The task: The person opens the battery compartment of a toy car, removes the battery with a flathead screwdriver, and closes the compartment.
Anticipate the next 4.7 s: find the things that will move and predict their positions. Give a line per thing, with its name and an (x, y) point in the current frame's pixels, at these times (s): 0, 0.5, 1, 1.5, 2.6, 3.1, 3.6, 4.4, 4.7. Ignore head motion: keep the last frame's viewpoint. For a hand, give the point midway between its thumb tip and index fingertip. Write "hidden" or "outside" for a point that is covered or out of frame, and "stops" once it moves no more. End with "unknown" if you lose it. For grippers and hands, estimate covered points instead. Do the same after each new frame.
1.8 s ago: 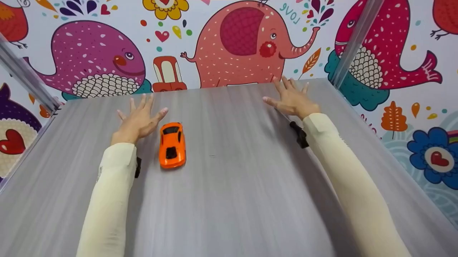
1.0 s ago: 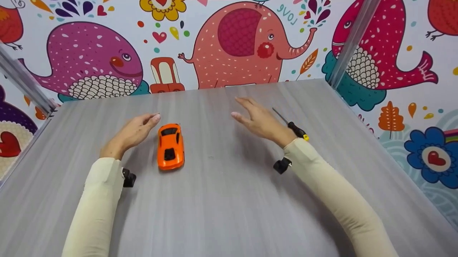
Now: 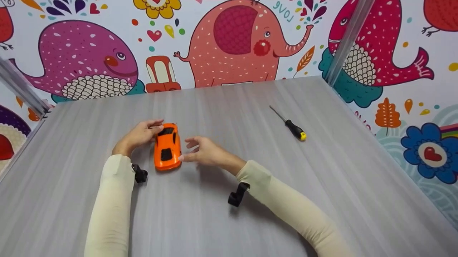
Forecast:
orange toy car: (167, 147) (167, 148) (168, 146) (172, 145) (183, 147) (197, 144) (209, 144) (216, 145) (217, 144)
left hand: (163, 127) (161, 128) (161, 129) (160, 132) (163, 141) (174, 141) (187, 147) (197, 148) (199, 149)
right hand: (181, 152) (174, 159) (176, 157) (183, 153) (203, 148) (218, 139) (233, 137) (241, 137) (242, 136)

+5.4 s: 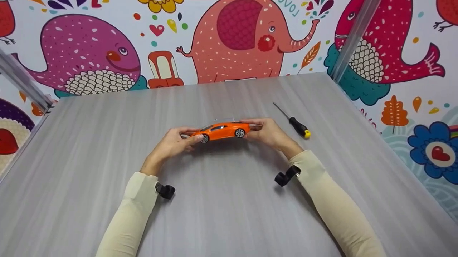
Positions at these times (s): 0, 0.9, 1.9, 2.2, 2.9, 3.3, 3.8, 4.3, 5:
left hand: (202, 138) (197, 136) (197, 131) (197, 128) (203, 125) (207, 129) (206, 133) (209, 135) (210, 137)
right hand: (242, 132) (243, 133) (240, 133) (237, 133) (237, 137) (235, 141) (232, 148) (232, 143) (229, 132)

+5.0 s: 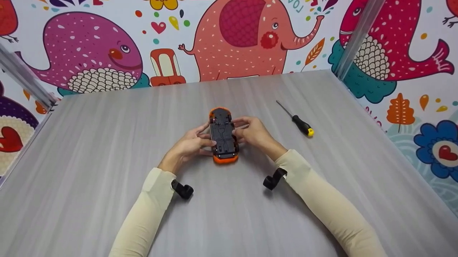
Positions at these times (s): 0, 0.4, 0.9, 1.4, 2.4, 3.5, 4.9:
black battery cover: (223, 132) (223, 133) (223, 134) (224, 134) (223, 134) (225, 120) (256, 112)
right hand: (232, 130) (229, 129) (228, 130) (227, 132) (227, 131) (233, 115) (264, 108)

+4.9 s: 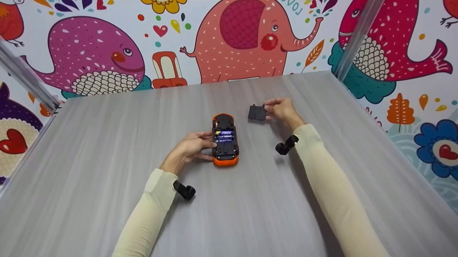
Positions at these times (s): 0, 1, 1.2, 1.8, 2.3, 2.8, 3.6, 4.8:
black and yellow screwdriver: (297, 121) (297, 121) (297, 121) (297, 121) (297, 121) (296, 120) (297, 121) (281, 121)
right hand: (264, 109) (267, 114) (268, 111) (277, 112) (292, 116) (299, 125) (299, 127) (286, 127)

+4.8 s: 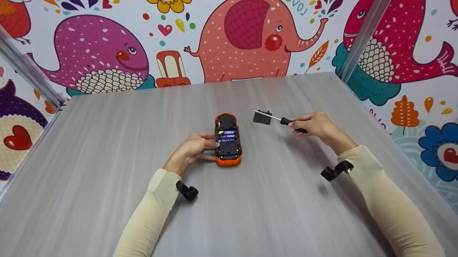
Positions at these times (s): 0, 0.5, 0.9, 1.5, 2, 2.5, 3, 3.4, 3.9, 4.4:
black and yellow screwdriver: (284, 121) (281, 122) (276, 119) (271, 116) (268, 114) (266, 112) (260, 111) (257, 109) (243, 108) (242, 107)
right hand: (289, 128) (285, 125) (283, 120) (278, 113) (275, 110) (274, 105) (267, 104) (261, 102) (241, 100) (240, 99)

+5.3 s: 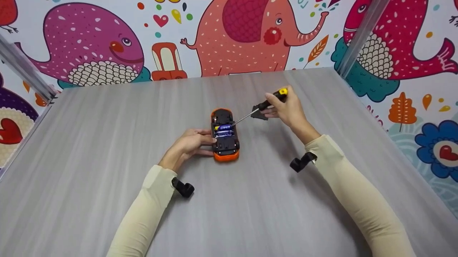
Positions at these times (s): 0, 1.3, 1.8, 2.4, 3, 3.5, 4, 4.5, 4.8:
black and yellow screwdriver: (263, 106) (267, 104) (261, 107) (251, 108) (255, 111) (267, 111) (269, 114) (261, 108) (257, 109)
right hand: (270, 98) (274, 97) (265, 98) (251, 100) (257, 102) (273, 104) (277, 107) (264, 99) (259, 101)

